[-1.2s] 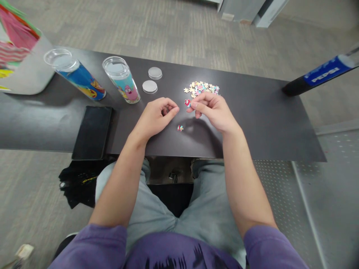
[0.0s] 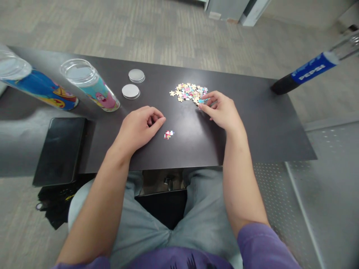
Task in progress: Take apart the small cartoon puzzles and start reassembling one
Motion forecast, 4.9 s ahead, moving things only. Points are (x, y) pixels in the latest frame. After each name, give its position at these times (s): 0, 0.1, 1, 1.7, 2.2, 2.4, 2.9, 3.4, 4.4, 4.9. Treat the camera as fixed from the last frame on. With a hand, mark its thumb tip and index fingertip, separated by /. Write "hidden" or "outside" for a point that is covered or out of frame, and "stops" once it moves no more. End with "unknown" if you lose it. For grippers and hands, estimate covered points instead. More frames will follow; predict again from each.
white and pink puzzle piece: hidden hidden hidden (195, 103) (168, 127) (168, 128) (169, 129) (169, 129) hidden hidden
orange and white puzzle piece: hidden hidden hidden hidden hidden hidden hidden (186, 102) (170, 115) (167, 114)
left hand: (163, 121)/(162, 123) (163, 121)/(162, 123) (164, 122)/(163, 123) (163, 121)/(163, 123) (163, 120)/(163, 122) (166, 125)/(165, 124) (165, 122)/(164, 124) (167, 119)/(166, 116) (173, 118)/(169, 123) (165, 114)/(166, 119)
right hand: (199, 107)/(201, 101) (198, 107)/(199, 100) (194, 105)/(191, 100) (193, 106)/(194, 103) (186, 119)/(183, 116) (205, 106)/(204, 101) (198, 100)/(196, 98) (184, 104)/(190, 105) (162, 125)/(172, 111) (165, 114)/(174, 108)

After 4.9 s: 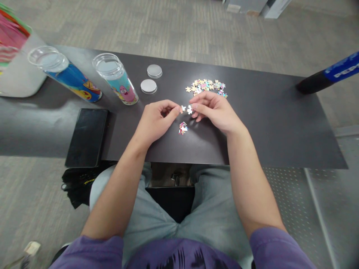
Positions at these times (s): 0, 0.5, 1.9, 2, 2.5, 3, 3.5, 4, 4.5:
orange and white puzzle piece: (183, 109) (183, 112) (179, 124) stops
turquoise puzzle piece: hidden hidden (217, 98) (217, 98) (217, 98) (216, 97) (214, 97) (178, 118) (178, 119)
left hand: (182, 109)/(181, 115) (181, 111)/(179, 115) (171, 112)/(170, 114) (171, 112)/(170, 114) (171, 113)/(170, 115) (171, 113)/(171, 115) (172, 113)/(172, 115) (172, 113)/(174, 114) (176, 122)/(176, 119)
right hand: (183, 109)/(191, 104) (187, 109)/(196, 101) (222, 102)/(220, 99) (227, 104)/(226, 102) (223, 114)/(228, 113) (216, 105)/(218, 100) (212, 100)/(218, 101) (199, 115)/(204, 114) (223, 103)/(226, 102)

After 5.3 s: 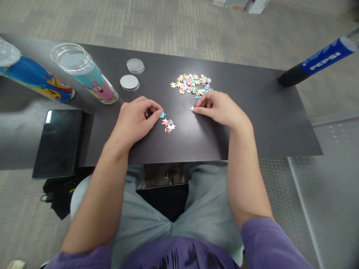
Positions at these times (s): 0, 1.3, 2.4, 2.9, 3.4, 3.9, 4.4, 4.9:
pale puzzle piece: (192, 108) (173, 121) hidden hidden hidden hidden hidden hidden
blue puzzle piece: hidden (198, 98) (212, 118) stops
yellow and pink puzzle piece: hidden hidden (202, 98) (202, 101) (206, 115) stops
turquoise puzzle piece: hidden hidden hidden hidden hidden (204, 99) (175, 119) (175, 119)
left hand: (159, 113)/(161, 114) (171, 118)/(171, 120) (166, 115)/(166, 117) (166, 114)/(167, 116) (165, 114)/(166, 116) (164, 114)/(164, 115) (163, 111)/(165, 114) (169, 118)/(172, 118)
right hand: (191, 112)/(196, 111) (202, 102)/(197, 100) (204, 102)/(202, 100) (205, 106)/(199, 103) (210, 111)/(205, 112) (205, 110)/(198, 105) (191, 118)/(177, 113) (207, 102)/(202, 90)

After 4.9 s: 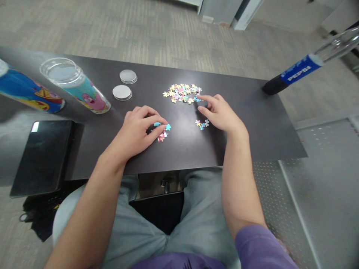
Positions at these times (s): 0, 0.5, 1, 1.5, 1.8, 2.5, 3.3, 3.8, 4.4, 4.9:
cream patterned puzzle piece: hidden hidden (195, 108) (189, 118) (188, 117) (167, 123) (167, 123) (167, 123) (167, 123) hidden
yellow multicolored puzzle piece: (190, 101) (190, 101) (190, 101) (190, 101) (190, 101) (190, 101) (199, 119) stops
turquoise puzzle piece: hidden hidden hidden hidden hidden hidden (196, 99) (196, 99) (182, 111) (171, 120)
right hand: (198, 109)/(193, 99) (194, 110)/(192, 106) (195, 112)/(196, 108) (188, 124)/(190, 116) (191, 116)/(192, 115) (200, 106)/(192, 103) (204, 116)/(197, 118) (199, 108)/(194, 99) (187, 119)/(181, 114) (202, 108)/(198, 97)

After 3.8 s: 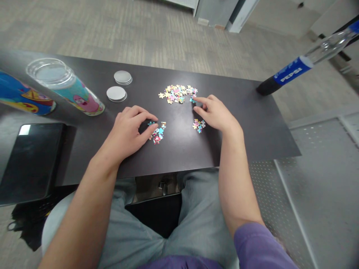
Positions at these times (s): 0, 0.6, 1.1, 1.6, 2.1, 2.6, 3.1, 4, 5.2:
turquoise puzzle piece: (192, 100) (177, 112) (165, 122) stops
blue patterned puzzle piece: hidden (196, 99) (196, 99) (196, 101) (191, 108) (196, 119) (196, 119) hidden hidden
lilac puzzle piece: hidden hidden hidden hidden (193, 97) (193, 97) (192, 97) hidden (199, 119)
right hand: (195, 109)/(190, 100) (183, 121)/(177, 115) (198, 109)/(194, 98) (197, 113)/(193, 104) (199, 111)/(190, 106) (202, 114)/(194, 109) (194, 106)/(191, 97) (189, 108)/(183, 96) (188, 104)/(190, 107)

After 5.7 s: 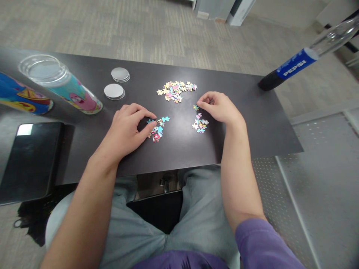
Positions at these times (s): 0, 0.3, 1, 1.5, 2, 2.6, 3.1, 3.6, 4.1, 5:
green puzzle piece: (196, 108) (199, 115) hidden hidden hidden hidden hidden hidden hidden hidden
pink and cream puzzle piece: hidden hidden (176, 101) (177, 105) (170, 126) stops
light blue and yellow puzzle piece: hidden hidden hidden hidden (178, 101) (168, 120) stops
left hand: (153, 123)/(155, 120) (153, 123)/(155, 121) (153, 123)/(155, 120) (153, 123)/(155, 120) (153, 123)/(156, 120) (153, 122)/(156, 120) (154, 123)/(155, 120) (153, 123)/(153, 119) (152, 122)/(153, 119) (146, 119)/(143, 115)
right hand: (198, 105)/(199, 107) (195, 114)/(199, 114) (184, 108)/(176, 100) (184, 108)/(176, 106) (181, 115)/(171, 111) (177, 121)/(167, 120) (200, 115)/(197, 102) (198, 120)/(197, 101) (205, 120)/(204, 104) (183, 127)/(186, 105)

